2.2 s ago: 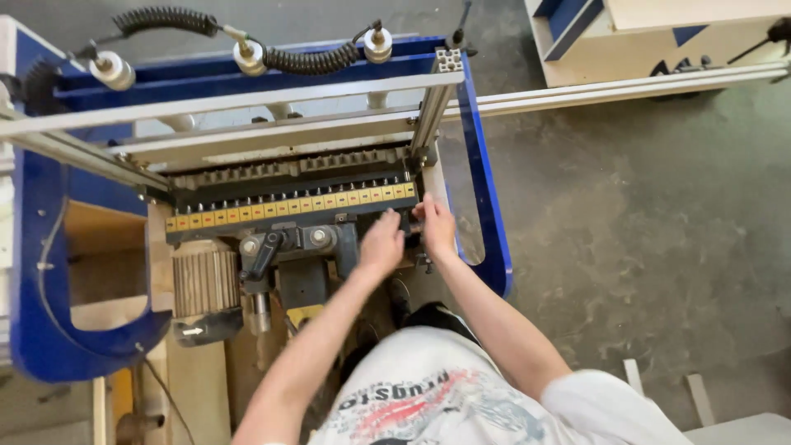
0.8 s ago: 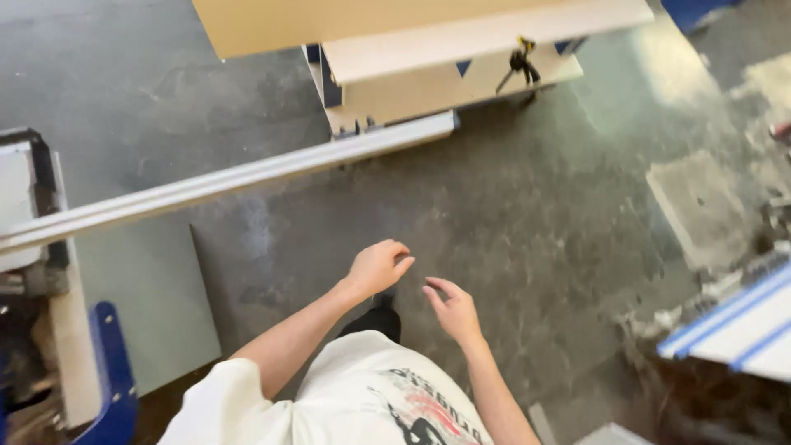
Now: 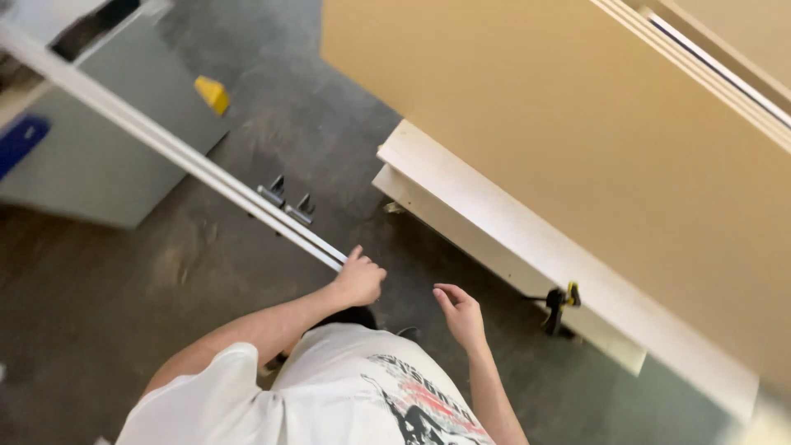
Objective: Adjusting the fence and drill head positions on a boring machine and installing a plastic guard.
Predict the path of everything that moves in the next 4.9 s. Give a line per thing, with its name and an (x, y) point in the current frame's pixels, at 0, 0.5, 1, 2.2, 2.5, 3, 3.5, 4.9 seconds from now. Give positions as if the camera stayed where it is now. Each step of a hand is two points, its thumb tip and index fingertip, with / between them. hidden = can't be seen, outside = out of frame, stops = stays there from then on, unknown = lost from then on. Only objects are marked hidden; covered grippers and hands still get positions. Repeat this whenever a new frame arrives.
left hand: (376, 287)/(377, 282) (388, 274)/(387, 277) (347, 203)/(343, 202) outside outside outside outside outside
right hand: (437, 292)/(434, 286) (401, 201)/(399, 202) (314, 133)/(319, 136) outside outside outside outside outside

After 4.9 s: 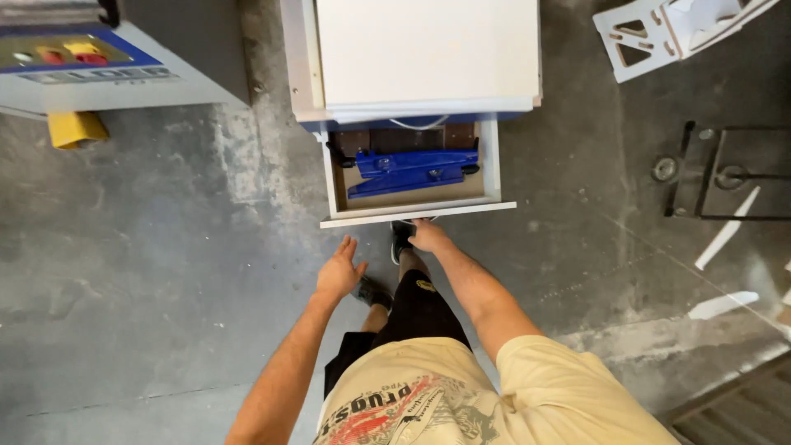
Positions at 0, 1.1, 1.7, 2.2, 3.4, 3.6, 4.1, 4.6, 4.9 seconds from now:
blue metal fence with black locking lever: (414, 162) (410, 193) (363, 236) (180, 245) outside outside outside outside outside
white drawer with blue front: (415, 173) (412, 186) (412, 186) (414, 185) (367, 140) hidden hidden hidden hidden
left hand: (364, 263)/(353, 241) (395, 236)/(389, 214) (352, 268)/(337, 272) (202, 265)/(210, 274) outside outside outside outside outside
right hand: (407, 235)/(413, 218) (412, 201)/(412, 197) (384, 244)/(393, 264) (429, 207)/(434, 219) (284, 162)/(297, 165) (164, 149)/(187, 150) outside outside outside

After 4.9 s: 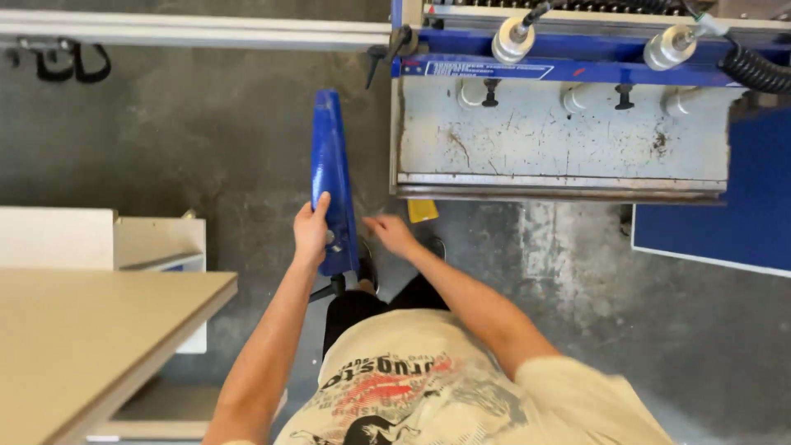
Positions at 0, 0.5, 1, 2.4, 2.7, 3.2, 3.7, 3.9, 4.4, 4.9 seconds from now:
blue metal fence with black locking lever: (332, 182) (380, 150) (335, 177) (383, 140) (387, 140) (395, 138) (415, 137) (417, 134) stops
left hand: (328, 196)/(330, 209) (371, 161)/(372, 174) (333, 182)/(336, 193) (378, 140)/(379, 150) (381, 137)/(381, 148) (391, 138)/(385, 142) (406, 142)/(390, 129) (394, 193)/(399, 151) (399, 209)/(403, 158) (400, 199)/(405, 152)
right hand: (365, 220)/(367, 234) (415, 195)/(423, 187) (373, 136)/(387, 124) (374, 212)/(380, 217) (375, 210)/(381, 217) (388, 210)/(395, 213) (408, 213)/(421, 217) (428, 214)/(432, 185) (419, 214)/(430, 157) (420, 209)/(432, 154)

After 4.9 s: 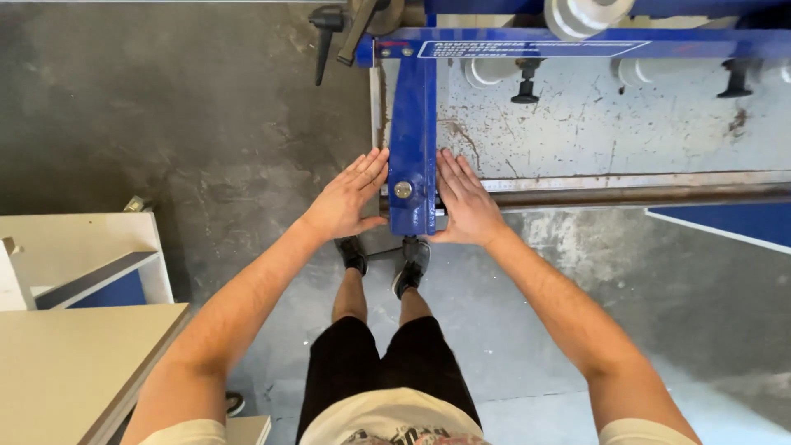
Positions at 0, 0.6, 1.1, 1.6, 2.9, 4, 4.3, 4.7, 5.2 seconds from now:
left hand: (388, 223)/(391, 166) (385, 220)/(392, 164) (393, 223)/(393, 163) (389, 220)/(392, 166) (384, 222)/(392, 165) (403, 228)/(405, 177) (399, 239)/(397, 166) (399, 243)/(388, 158) (393, 229)/(390, 161)
right hand: (415, 239)/(428, 167) (417, 236)/(429, 166) (417, 233)/(429, 166) (416, 234)/(429, 166) (416, 232)/(428, 167) (392, 261)/(402, 254) (396, 251)/(395, 245) (395, 254)/(396, 264) (395, 254)/(403, 268)

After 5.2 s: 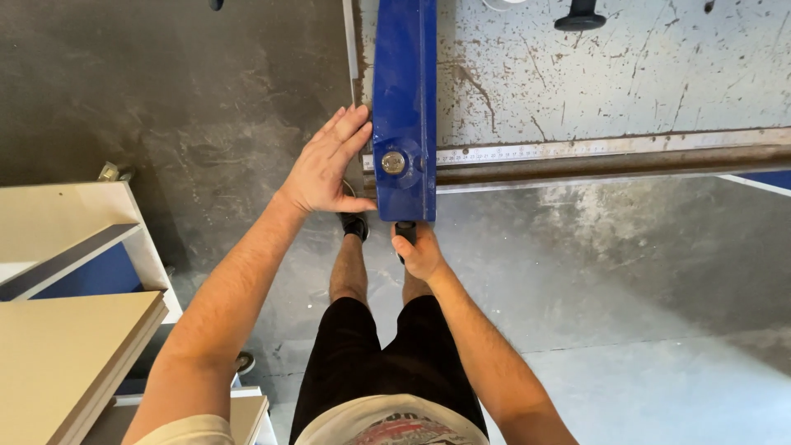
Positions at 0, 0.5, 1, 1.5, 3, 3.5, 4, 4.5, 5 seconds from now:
left hand: (382, 213)/(375, 125) (382, 206)/(375, 126) (382, 207)/(376, 127) (383, 208)/(376, 129) (443, 42)/outside stops
right hand: (389, 236)/(398, 250) (438, 224)/(431, 222) (448, 213)/(452, 239) (406, 228)/(420, 214) (385, 243)/(400, 250) (385, 243)/(398, 249) (399, 240)/(401, 250) stops

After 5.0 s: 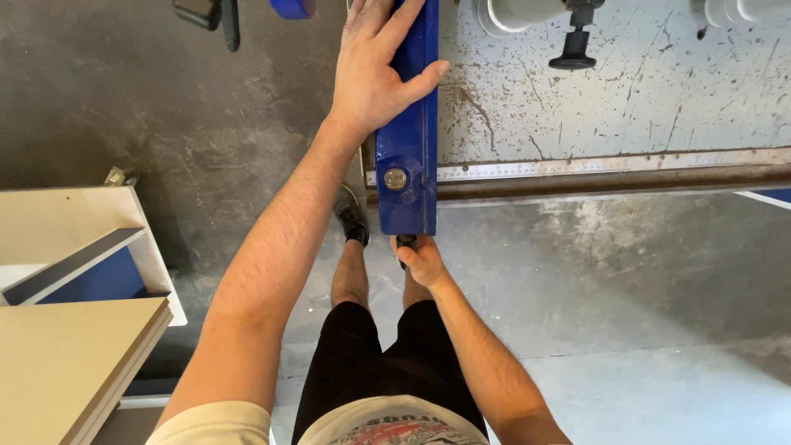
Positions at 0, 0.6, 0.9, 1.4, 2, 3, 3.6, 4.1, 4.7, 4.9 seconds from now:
left hand: (445, 60)/outside (445, 60)/outside (446, 59)/outside (446, 60)/outside (447, 62)/outside (444, 65)/(421, 7) (448, 65)/(424, 1) (447, 64)/outside stops
right hand: (399, 249)/(401, 258) (399, 249)/(400, 259) (399, 249)/(402, 258) (398, 249)/(402, 259) (398, 249)/(401, 259) (398, 250)/(399, 259) (392, 252)/(407, 253) (454, 226)/(453, 247) (363, 291)/(373, 305) (331, 266)/(345, 257)

